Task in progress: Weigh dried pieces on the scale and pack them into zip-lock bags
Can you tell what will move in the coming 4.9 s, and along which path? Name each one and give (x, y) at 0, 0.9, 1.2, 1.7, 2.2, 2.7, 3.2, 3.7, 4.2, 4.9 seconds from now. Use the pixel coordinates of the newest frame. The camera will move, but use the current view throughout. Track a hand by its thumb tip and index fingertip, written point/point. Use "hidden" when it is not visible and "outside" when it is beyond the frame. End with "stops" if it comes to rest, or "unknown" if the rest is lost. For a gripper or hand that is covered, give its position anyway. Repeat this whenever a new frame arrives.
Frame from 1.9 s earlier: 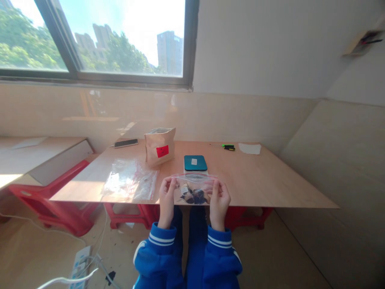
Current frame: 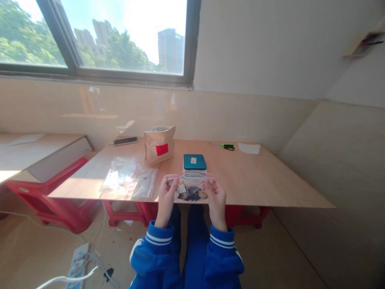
left hand: (177, 178)/(177, 179) (174, 178)/(174, 180) (172, 178)/(174, 180) (176, 181)/(176, 180) (176, 181)/(176, 182) (169, 182)/(172, 183) (171, 182)/(172, 185) (170, 181)/(173, 183) (174, 184)/(174, 184) (176, 183)/(176, 183)
right hand: (207, 180)/(205, 177) (206, 181)/(204, 181) (199, 184)/(196, 177) (201, 183)/(197, 183) (202, 181)/(198, 185) (197, 185)/(196, 184) (199, 184)/(198, 183) (198, 185)/(197, 180) (195, 188)/(193, 187) (194, 187)/(193, 187)

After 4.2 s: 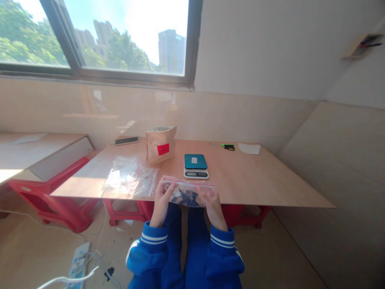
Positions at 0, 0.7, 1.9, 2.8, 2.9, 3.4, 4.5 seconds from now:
left hand: (175, 182)/(176, 182) (177, 182)/(178, 181) (182, 185)/(181, 186) (185, 188)/(183, 188) (186, 188)/(184, 188) (185, 186)/(185, 186) (184, 184)/(184, 184)
right hand: (196, 187)/(195, 186) (196, 185)/(195, 186) (193, 186)/(192, 185) (191, 187)/(190, 186) (192, 186)/(191, 186) (189, 186)/(188, 185) (186, 183)/(185, 183)

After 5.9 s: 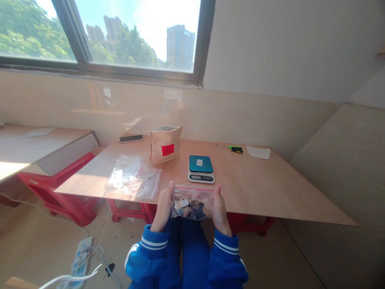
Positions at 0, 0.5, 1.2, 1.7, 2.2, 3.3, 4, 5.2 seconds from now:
clear zip-lock bag filled with dried pieces: (192, 204) (204, 193) (245, 185) (244, 178) stops
brown paper pouch with red label: (165, 145) (165, 145) (165, 145) (165, 145) (168, 147) (172, 162) stops
bunch of tan dried pieces: hidden hidden hidden hidden hidden hidden (192, 159) (202, 159)
left hand: (173, 181)/(182, 193) (167, 181)/(176, 179) (154, 192)/(155, 184) (154, 180)/(156, 175) (170, 140)/(170, 141) (173, 161)/(176, 157) (169, 156)/(171, 152) (171, 158)/(174, 154)
right hand: (219, 186)/(198, 196) (212, 198)/(215, 191) (244, 188)/(254, 186) (233, 191)/(233, 186) (198, 206)/(191, 204) (181, 165)/(176, 160) (199, 160)/(198, 156) unknown

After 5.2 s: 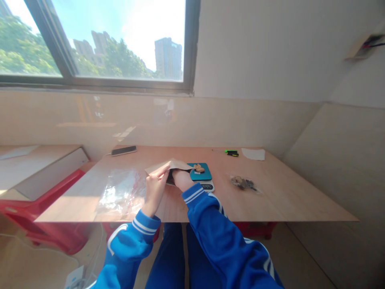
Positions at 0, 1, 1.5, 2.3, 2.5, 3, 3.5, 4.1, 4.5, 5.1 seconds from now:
dark dried piece: hidden (207, 170) (193, 173) (197, 183) (198, 182) (195, 171) (194, 168) stops
left hand: (168, 171)/(170, 166) (159, 165)/(162, 160) (160, 165)/(163, 160) (160, 166)/(163, 161) (159, 166)/(162, 161) (160, 166)/(162, 161) (160, 166)/(163, 162) (161, 166)/(164, 163) (162, 169)/(164, 164) (164, 175)/(166, 171)

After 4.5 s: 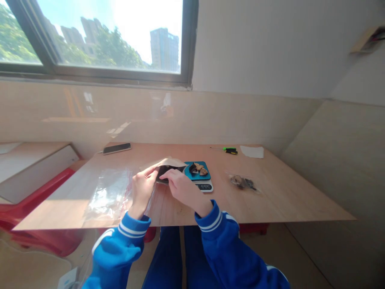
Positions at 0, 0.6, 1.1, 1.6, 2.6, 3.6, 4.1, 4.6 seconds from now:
bunch of dark dried slices: hidden hidden hidden (168, 183) (197, 175) stops
small dark dried piece with pale edge: hidden hidden hidden hidden hidden hidden (162, 186) (209, 158)
right hand: (170, 180)/(159, 180) (166, 179)/(162, 174) (166, 181)/(161, 176) (167, 186)/(163, 174) (194, 174)/(188, 173) unknown

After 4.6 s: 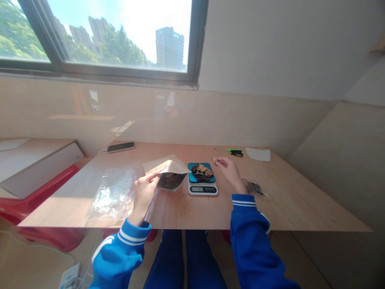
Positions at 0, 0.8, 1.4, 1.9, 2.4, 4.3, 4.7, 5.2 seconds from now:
brown paper pouch with red label: (167, 172) (161, 152) stops
empty clear zip-lock bag with red strip: hidden hidden (145, 201) (163, 197) (178, 205) (168, 184) (170, 183) (172, 187)
small dark dried piece with pale edge: (215, 161) (223, 173) (226, 192) stops
left hand: (160, 175)/(163, 171) (148, 143)/(140, 137) (150, 188)/(153, 185) (166, 197)/(167, 192) (173, 196)/(171, 192) (160, 193)/(158, 181) (155, 192)/(154, 183) (164, 190)/(157, 180)
right hand: (215, 162)/(214, 161) (222, 172)/(222, 172) (224, 192)/(220, 191) (175, 205)/(174, 196) (185, 196)/(185, 203) (194, 180)/(197, 171) (181, 189)/(184, 180) (186, 195)/(183, 195)

